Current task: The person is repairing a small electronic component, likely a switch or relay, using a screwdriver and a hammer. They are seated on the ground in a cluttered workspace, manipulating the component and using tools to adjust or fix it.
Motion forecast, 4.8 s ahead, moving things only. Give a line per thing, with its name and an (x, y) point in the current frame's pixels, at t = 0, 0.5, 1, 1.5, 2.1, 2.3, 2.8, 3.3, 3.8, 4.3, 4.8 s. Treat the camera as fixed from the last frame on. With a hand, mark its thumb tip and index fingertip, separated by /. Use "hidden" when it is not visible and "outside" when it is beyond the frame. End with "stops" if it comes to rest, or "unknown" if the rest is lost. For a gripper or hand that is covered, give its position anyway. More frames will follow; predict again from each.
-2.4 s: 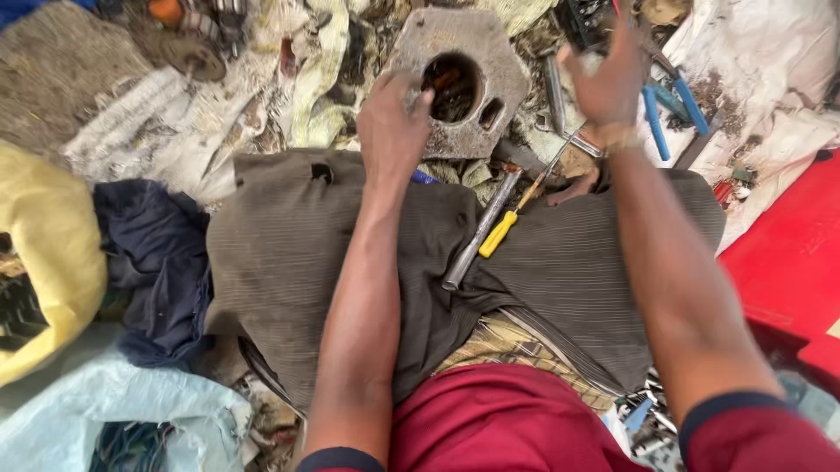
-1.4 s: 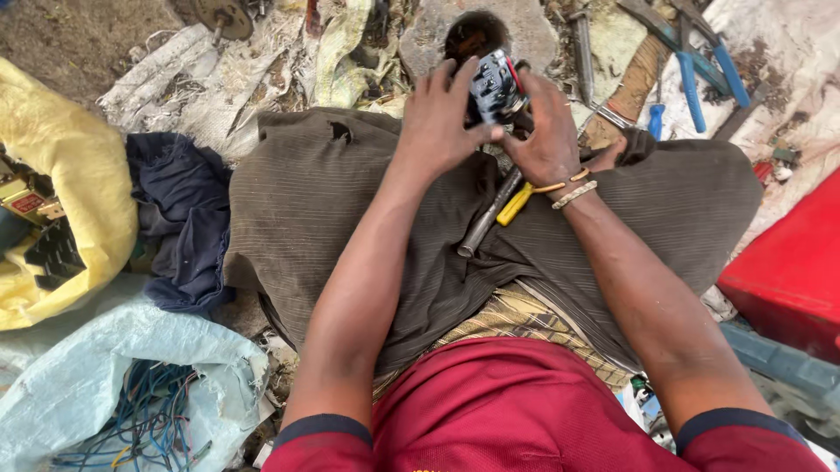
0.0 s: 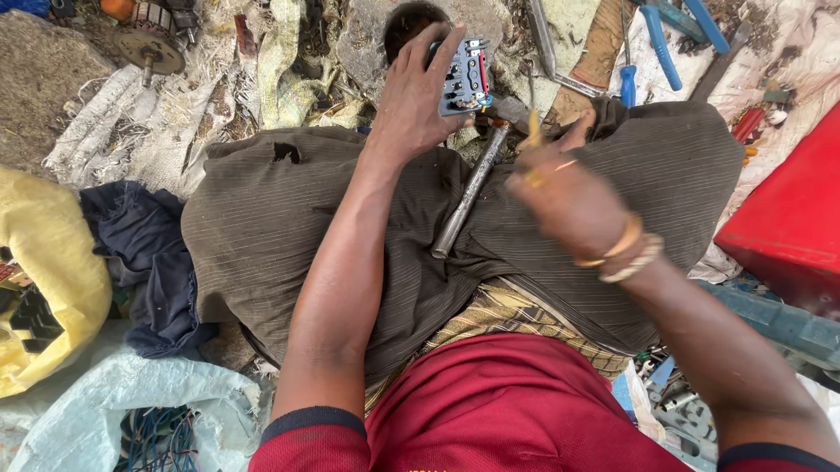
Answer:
grey-black electrical contactor switch: (465, 76) (469, 81) (471, 79) (475, 84) (476, 86) (476, 87) (473, 82) (472, 85) (470, 84) (464, 83) (448, 63)
yellow-handled screwdriver: (533, 125) (614, 68) (601, 54) (598, 36) (608, 13) (608, 25) outside outside outside (569, 55) (537, 46)
left hand: (470, 129)/(462, 25) (482, 123)/(481, 59) (488, 123)/(493, 64) (488, 125)/(490, 50) (484, 126)/(484, 46) (482, 125)/(485, 48) (484, 126)/(483, 34) (480, 129)/(479, 29) (479, 129)/(484, 54) (462, 130)/(450, 31) (494, 132)/(570, 102)
right hand: (543, 196)/(518, 173) (697, 108)/(706, 100) (694, 75)/(696, 69) (654, 43)/(669, 34) (680, 15)/(693, 10) (679, 14)/(691, 13) outside (545, 23)/outside (534, 20)/outside (539, 46)/(522, 53) (525, 73)/(486, 75)

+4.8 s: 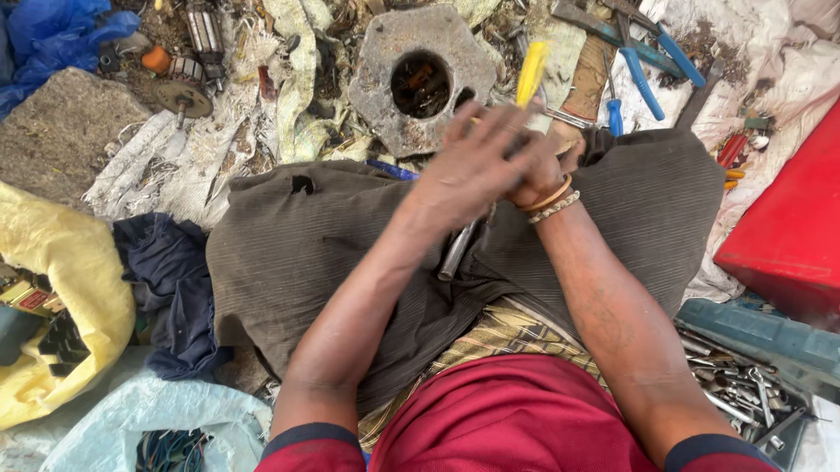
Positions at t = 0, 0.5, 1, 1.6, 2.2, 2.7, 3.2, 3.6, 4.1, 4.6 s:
grey-black electrical contactor switch: (449, 102) (431, 80) (425, 65) (456, 94) (469, 96) (476, 93) (481, 94) (477, 101) (487, 100) (490, 93)
yellow-handled screwdriver: (528, 85) (597, 99) (519, 134) (616, 104) (589, 135) (572, 136) (572, 116) (566, 93) (556, 106) (559, 89)
left hand: (493, 162)/(562, 133) (452, 95)/(390, 47) (411, 58)/(427, 44) (449, 71)/(427, 41) (482, 118)/(446, 58) (484, 117)/(448, 56) (484, 118)/(451, 55) (482, 127)/(447, 56) (480, 130)/(453, 56) (484, 121)/(455, 48)
right hand: (519, 109)/(484, 112) (572, 87)/(565, 83) (469, 119)/(479, 67) (628, 120)/(672, 87) (620, 149)/(666, 137) (599, 151)/(643, 138) (608, 126)/(634, 110) (597, 109)/(591, 71) (597, 120)/(640, 98) (609, 106)/(636, 75)

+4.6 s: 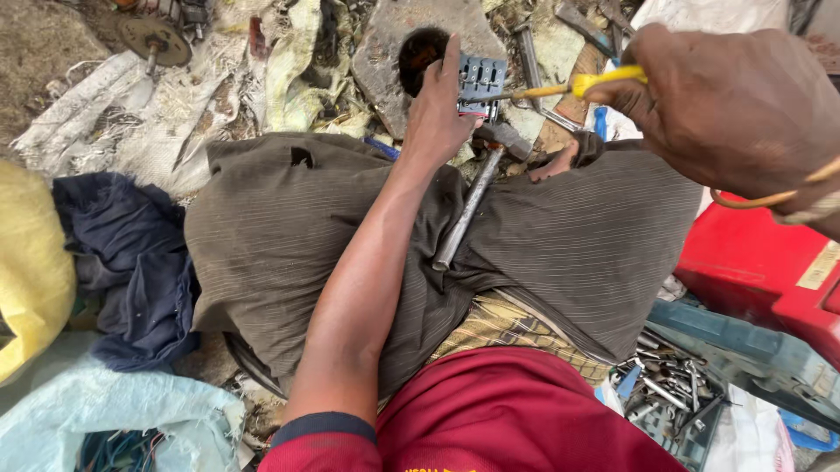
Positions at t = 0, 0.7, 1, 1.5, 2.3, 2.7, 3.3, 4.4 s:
grey-black electrical contactor switch: (480, 87) (475, 83) (462, 85) (473, 82) (475, 85) stops
yellow-handled screwdriver: (567, 88) (556, 86) (546, 85) (542, 95) (537, 96) (544, 105) (539, 103) (524, 133)
left hand: (470, 114)/(452, 35) (476, 111)/(446, 35) (459, 115)/(439, 48) (473, 120)/(443, 51) (478, 122)/(446, 48) (479, 123)/(448, 48) (476, 126)/(449, 50) (421, 50)/(467, 51)
right hand: (615, 110)/(641, 83) (578, 118)/(600, 79) (533, 101)/(554, 65) (525, 97)/(545, 61) (500, 113)/(521, 79) (495, 106)/(518, 80) (504, 104)/(515, 81) (488, 141)/(518, 98)

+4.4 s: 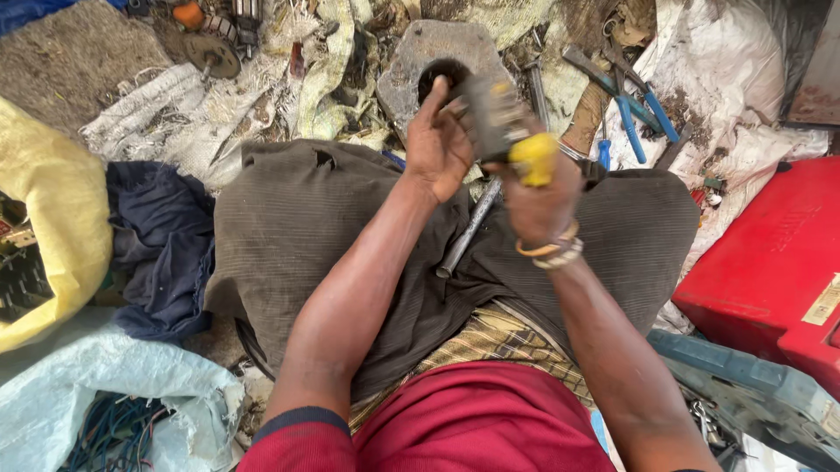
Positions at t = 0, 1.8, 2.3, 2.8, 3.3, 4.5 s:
grey-black electrical contactor switch: (491, 115) (499, 127) (512, 123) (473, 124) (457, 129) (461, 126)
yellow-handled screwdriver: (530, 157) (546, 168) (561, 148) (520, 147) (465, 212) (507, 188)
blue-handled snips: (633, 97) (633, 97) (633, 97) (633, 97) (633, 97) (642, 170)
left hand: (440, 80)/(482, 85) (289, 168)/(304, 163) (462, 132)/(452, 129) (433, 137)/(425, 132) (417, 145)/(407, 138) (415, 139)/(410, 133)
right hand: (496, 164)/(526, 126) (532, 144)/(511, 152) (535, 146)/(518, 155) (500, 133)/(480, 146) (454, 199)/(461, 181) (595, 205)/(587, 143)

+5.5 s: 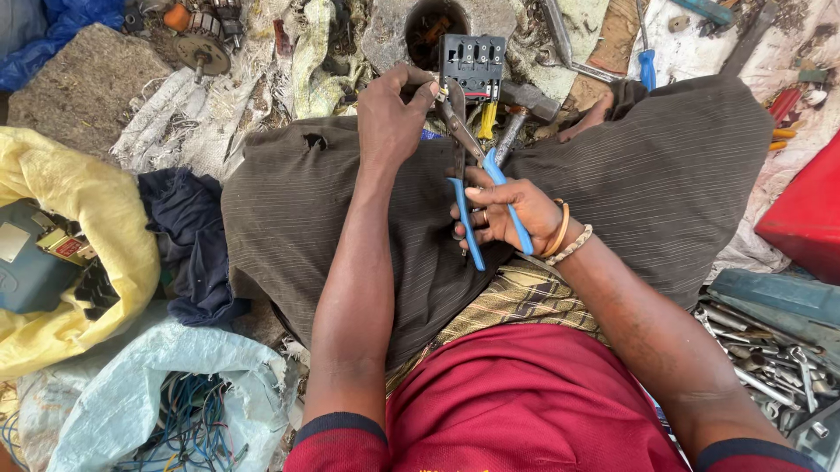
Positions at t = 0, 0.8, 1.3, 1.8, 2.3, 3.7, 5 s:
yellow-handled screwdriver: (487, 125) (487, 125) (487, 125) (487, 125) (487, 125) (538, 148) (547, 112)
blue-handled snips: (475, 168) (477, 164) (516, 120) (668, 31) (631, 41) (616, 24) (616, 24)
left hand: (432, 84)/(428, 82) (429, 75)/(419, 66) outside (454, 133)/(453, 39) (454, 138)/(456, 38) (494, 121)/(493, 28) (498, 112)/(494, 34)
right hand: (473, 190)/(449, 178) (480, 191)/(460, 172) (534, 152)/(494, 123) outside/(657, 2) (641, 7)/outside (578, 216)/(578, 164) (617, 161)/(614, 131)

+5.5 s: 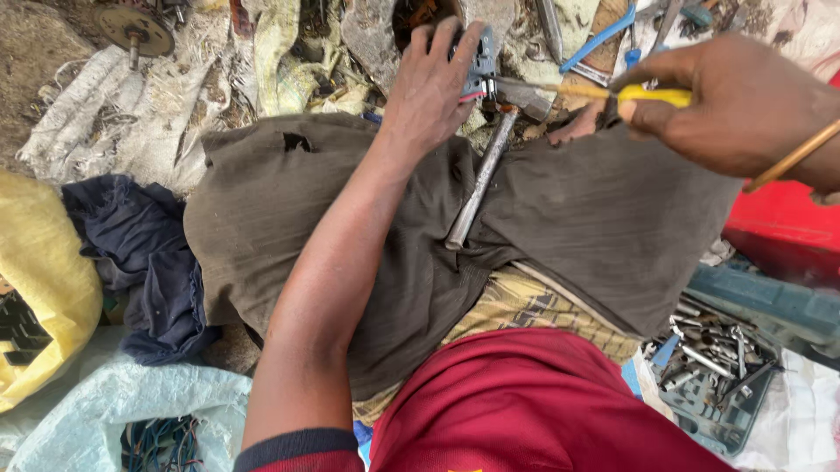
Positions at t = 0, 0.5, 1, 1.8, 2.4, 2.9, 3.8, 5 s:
grey-black electrical contactor switch: (478, 66) (478, 64) (470, 67) (468, 58) (462, 59) (458, 59) (445, 72) (435, 70)
yellow-handled screwdriver: (597, 92) (573, 72) (578, 93) (557, 70) (585, 65) (579, 79) (568, 63) (590, 107)
left hand: (463, 102)/(477, 20) (466, 100)/(479, 20) (455, 104)/(471, 22) (458, 100)/(467, 13) (450, 97)/(460, 12) (450, 99)/(456, 12) (442, 117)/(435, 25) (430, 114)/(432, 25)
right hand: (626, 112)/(618, 85) (646, 92)/(616, 63) (610, 107)/(595, 79) (599, 101)/(589, 72) (621, 88)/(643, 46) (604, 112)/(620, 69) (514, 63)/(539, 35) (583, 107)/(649, 101)

